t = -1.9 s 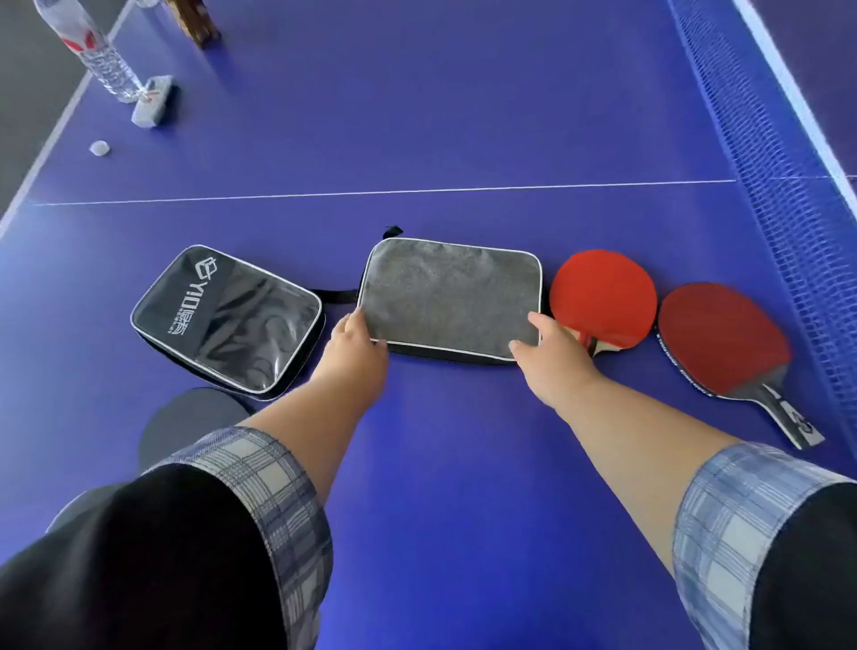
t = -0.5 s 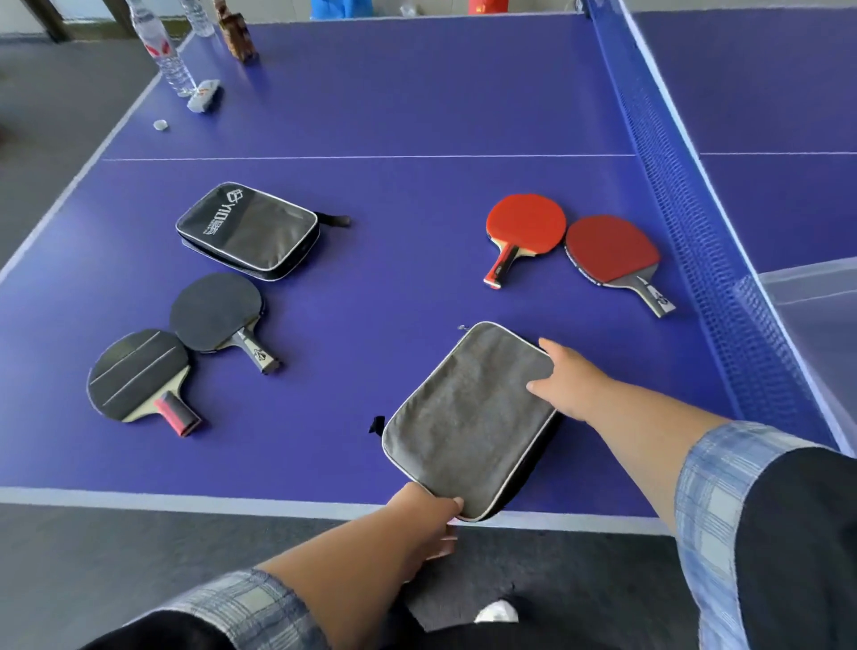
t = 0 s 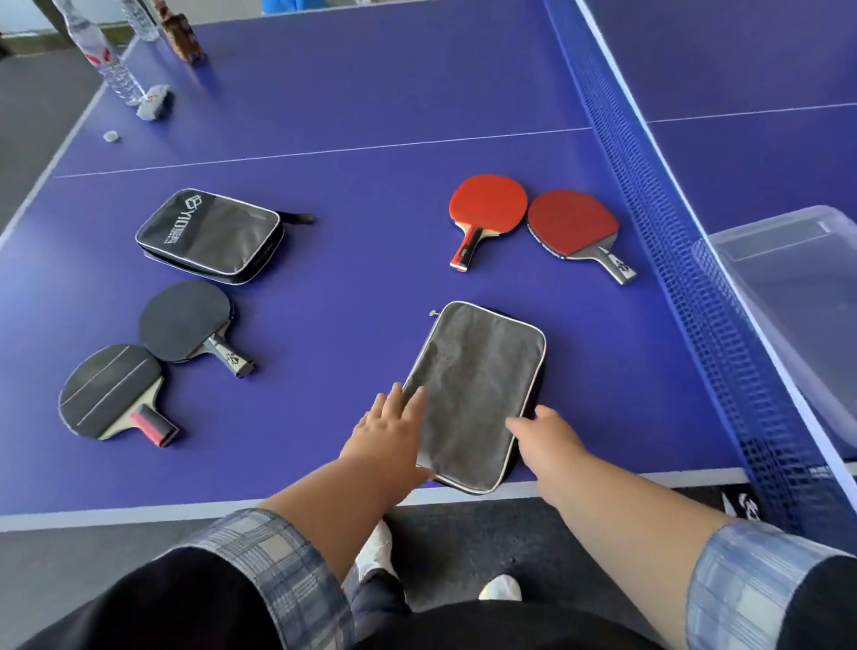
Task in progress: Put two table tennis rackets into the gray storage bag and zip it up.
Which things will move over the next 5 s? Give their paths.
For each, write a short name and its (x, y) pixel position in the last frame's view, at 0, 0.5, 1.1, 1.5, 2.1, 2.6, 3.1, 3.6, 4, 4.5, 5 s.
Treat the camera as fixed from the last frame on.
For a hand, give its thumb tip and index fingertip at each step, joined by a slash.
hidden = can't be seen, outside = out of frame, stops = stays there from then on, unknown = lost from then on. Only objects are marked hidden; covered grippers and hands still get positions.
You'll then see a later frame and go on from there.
gray storage bag: (474, 395) (450, 367) (395, 371) (398, 367) (411, 369) stops
bright red racket with red-black handle: (486, 210) (486, 210) (486, 210) (486, 210) (486, 210) (487, 207) (482, 221) (355, 314) (342, 333) (332, 333) (290, 321)
left hand: (435, 469)/(420, 388) (461, 470)/(435, 367) (294, 397)/(305, 354) (317, 425)/(353, 392) (510, 329)/(510, 302) (474, 261)/(455, 251) (462, 284)/(455, 282) (344, 385)/(332, 393) (337, 400)/(324, 403) (336, 410)/(316, 402) (243, 403)/(229, 392)
right hand: (511, 424)/(516, 417) (476, 361)/(465, 352) (347, 392)/(357, 371) (373, 391)/(379, 365) (576, 294)/(589, 284) (549, 266)/(546, 262) (512, 217)/(506, 222) (393, 319)/(387, 312) (377, 353)/(384, 333) (357, 374)/(368, 338) (264, 374)/(270, 356)

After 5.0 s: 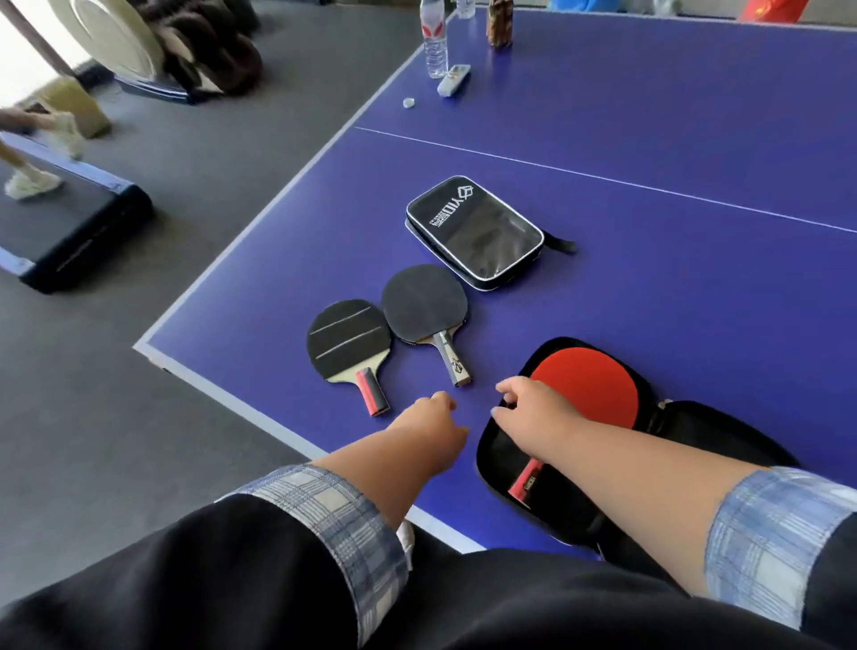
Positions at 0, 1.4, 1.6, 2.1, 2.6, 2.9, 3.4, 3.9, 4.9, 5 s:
gray storage bag: (649, 456) (649, 456) (649, 456) (649, 456) (649, 456) (633, 470) (623, 460) (554, 419) (545, 421) (543, 420)
plain black racket with gray handle: (426, 308) (598, 406) (589, 406) (587, 405) (582, 397) (582, 397) (582, 397) hidden hidden hidden
left hand: (464, 425)/(448, 401) (548, 390)/(552, 371) (538, 389)/(546, 388) (558, 399)/(551, 357) (745, 565)/(742, 526) (705, 537)/(695, 502) (724, 450)/(698, 441) (510, 383)/(523, 371) (622, 449)/(629, 404) (625, 452)/(628, 404)
right hand: (495, 408)/(500, 386) (522, 476)/(552, 472) (513, 473)/(558, 472) (609, 485)/(636, 480) (785, 578)/(773, 577) (781, 574)/(825, 599) (708, 459)/(671, 442) (550, 413)/(560, 392) (675, 492)/(680, 474) (686, 479)/(699, 460)

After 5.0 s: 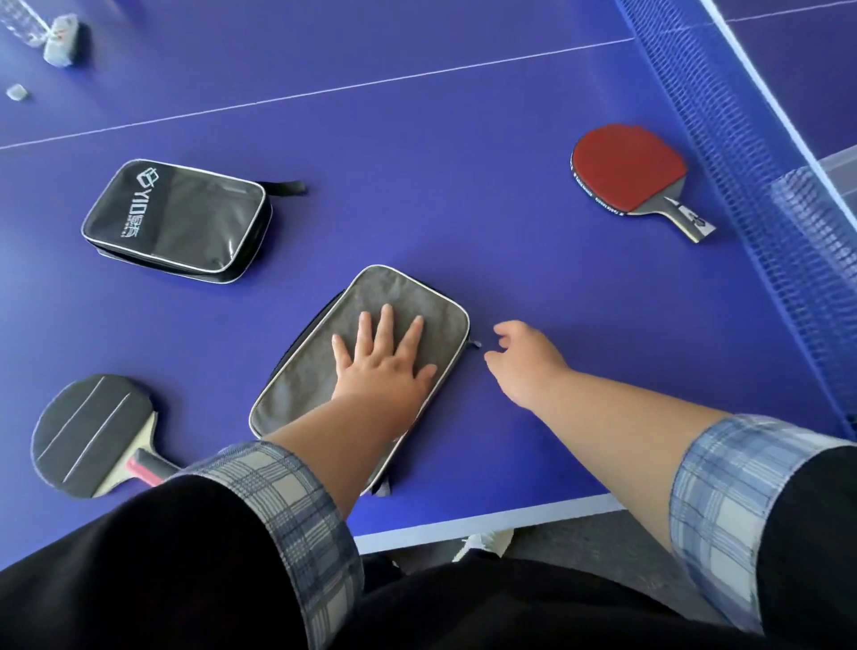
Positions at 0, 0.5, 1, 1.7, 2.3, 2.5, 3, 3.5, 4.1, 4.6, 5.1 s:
gray storage bag: (362, 375) (362, 375) (365, 371) (352, 365) (346, 372) (346, 373) (349, 371) (347, 371) (356, 372) (342, 375) (333, 375)
left hand: (433, 362)/(417, 315) (432, 357)/(417, 316) (440, 363)/(418, 318) (399, 432)/(429, 357) (399, 376)/(398, 336) (399, 377)/(399, 336) (385, 379)/(394, 335) (384, 377)/(394, 334) (383, 367)/(380, 316) (374, 361)/(378, 320) (290, 298)/(300, 281)
right hand: (491, 351)/(498, 326) (480, 328)/(494, 343) (408, 257)/(416, 268) (416, 277)/(406, 289) (415, 301)/(439, 321) (426, 317)/(444, 329) (459, 300)/(462, 312) (432, 314)/(441, 325) (441, 297)/(448, 296) (298, 292)/(306, 294) (289, 292)/(304, 282)

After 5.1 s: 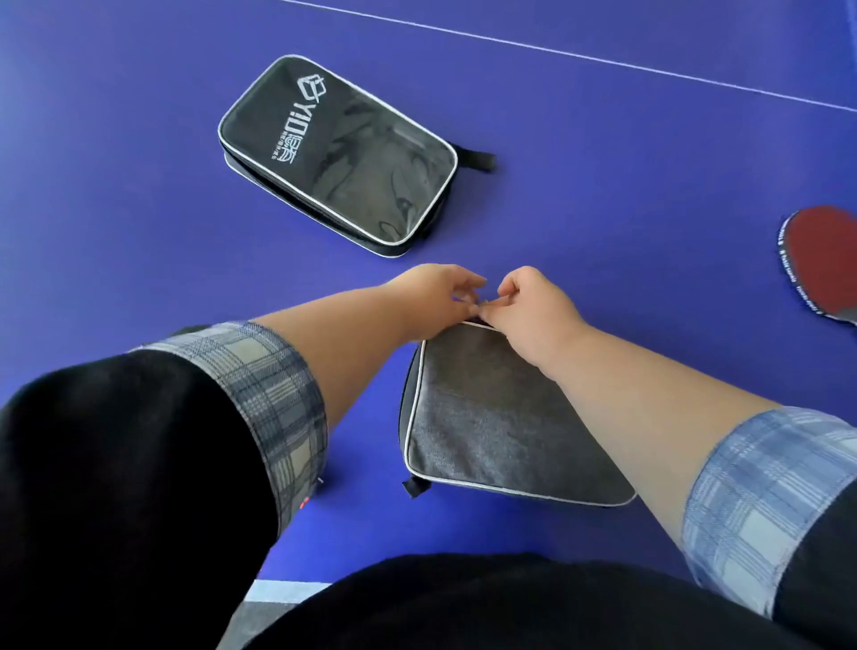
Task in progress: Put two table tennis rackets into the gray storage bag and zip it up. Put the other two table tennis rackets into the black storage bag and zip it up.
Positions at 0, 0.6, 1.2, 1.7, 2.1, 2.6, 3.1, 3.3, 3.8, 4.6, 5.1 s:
gray storage bag: (509, 413) (518, 425) (525, 385) (531, 384) (554, 382) (531, 394) (531, 394) (531, 394) (543, 381) (816, 434) (801, 404)
left hand: (476, 308)/(481, 285) (477, 321)/(465, 317) (412, 329)/(404, 337) (404, 394)/(408, 388) (463, 364)/(462, 320) (332, 443)/(304, 391) (242, 281)/(201, 238) (244, 188)/(208, 151) (475, 351)/(481, 318) (836, 358)/(853, 332) (822, 360)/(835, 306)
right hand: (478, 302)/(498, 295) (467, 355)/(476, 333) (526, 285)/(525, 307) (536, 292)/(533, 288) (560, 396)/(599, 340) (509, 425)/(519, 360) (435, 240)/(454, 210) (426, 219)/(450, 196) (644, 439)/(647, 437) outside outside

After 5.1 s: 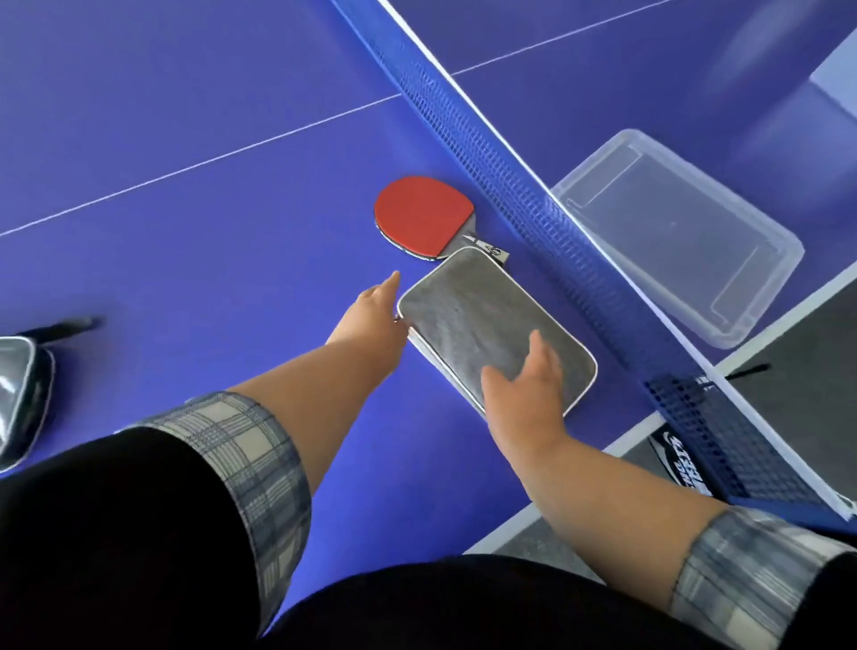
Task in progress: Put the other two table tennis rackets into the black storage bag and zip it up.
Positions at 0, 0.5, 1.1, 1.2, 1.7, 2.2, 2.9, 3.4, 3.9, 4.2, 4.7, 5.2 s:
black storage bag with clear window: (20, 399) (20, 399) (3, 393) (24, 395) (213, 405) (304, 429) (259, 429) (272, 434) (261, 432) stops
dark red racket with gray handle: (426, 218) (426, 218) (426, 218) (426, 218) (426, 218) (426, 218) (426, 218) (426, 218) (426, 218) (430, 221) (429, 214) (358, 207)
left hand: (402, 313)/(390, 268) outside outside outside (76, 511)/(55, 502) (259, 582)/(200, 516) (68, 493)/(62, 511) (115, 491)/(74, 473) (255, 431)/(240, 396) (339, 344)/(324, 314) (413, 236)/(409, 241) (336, 246)/(332, 238)
right hand: (493, 368)/(537, 332) (70, 421)/(112, 378) outside/(1, 437) (21, 433)/(21, 425) (257, 384)/(254, 373) (354, 380)/(352, 382) (287, 514)/(280, 449) (306, 526)/(281, 454) (406, 285)/(416, 256) (473, 233)/(488, 216) (468, 241)/(485, 239) (363, 270)/(362, 265)

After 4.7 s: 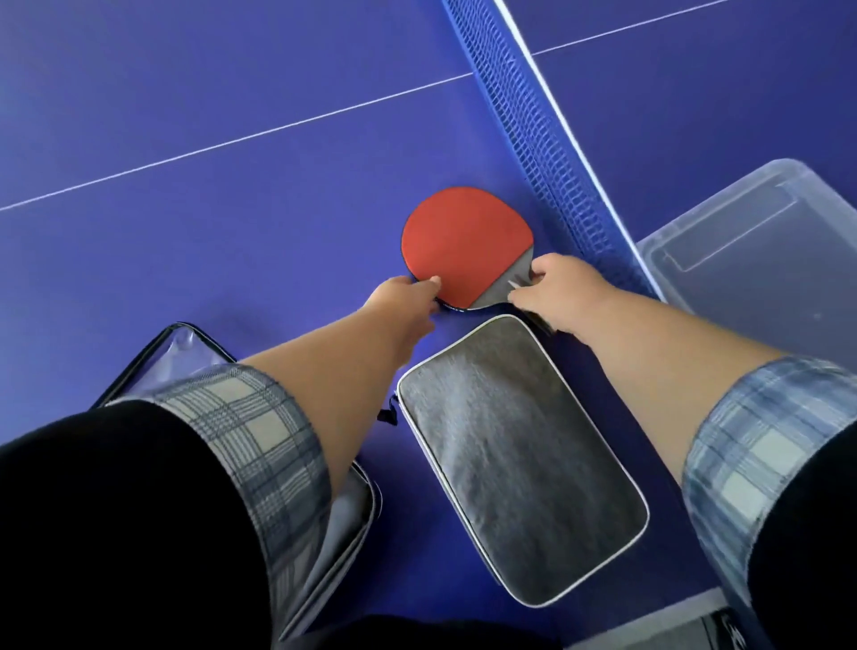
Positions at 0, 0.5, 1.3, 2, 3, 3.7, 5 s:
dark red racket with gray handle: (469, 249) (372, 246) (292, 499) (292, 516) (134, 643) stops
black racket with two white stripes: outside outside outside outside outside outside (273, 516)
left hand: (438, 287)/(435, 286) (328, 301)/(331, 283) (214, 520)/(213, 466) (256, 543)/(214, 471) outside outside (80, 530)/(65, 490)
right hand: (511, 296)/(535, 297) (353, 347)/(354, 336) (326, 489)/(325, 458) (316, 508)/(350, 434) outside outside (250, 575)/(297, 503)

